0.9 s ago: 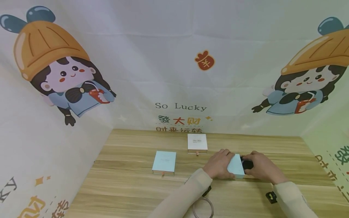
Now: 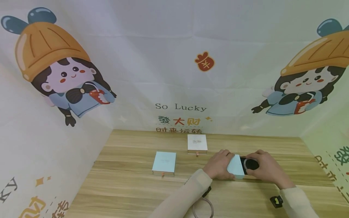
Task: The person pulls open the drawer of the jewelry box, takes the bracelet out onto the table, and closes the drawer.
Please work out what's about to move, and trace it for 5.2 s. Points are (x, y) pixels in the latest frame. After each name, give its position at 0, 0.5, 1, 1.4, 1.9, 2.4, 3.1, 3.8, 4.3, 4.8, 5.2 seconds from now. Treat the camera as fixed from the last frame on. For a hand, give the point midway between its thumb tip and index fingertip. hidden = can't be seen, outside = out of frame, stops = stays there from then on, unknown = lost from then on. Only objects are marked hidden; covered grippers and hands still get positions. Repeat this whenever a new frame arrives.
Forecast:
pale pink bangle bracelet: (252, 165) (250, 173) (243, 192) (238, 204) stops
right hand: (236, 161) (233, 167) (227, 185) (222, 197) (220, 202) (221, 199) (232, 174) (245, 148) (253, 151) (252, 161) (252, 161)

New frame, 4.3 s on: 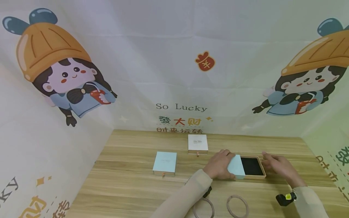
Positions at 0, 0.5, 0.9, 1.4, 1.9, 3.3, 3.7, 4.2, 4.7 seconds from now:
light blue jewelry box with drawer: (240, 166) (240, 166) (241, 166) (239, 166) (239, 166) (235, 166) stops
right hand: (253, 151) (253, 161) (253, 161) (250, 163) (246, 163) (235, 158) (233, 154) (230, 157) (233, 159)

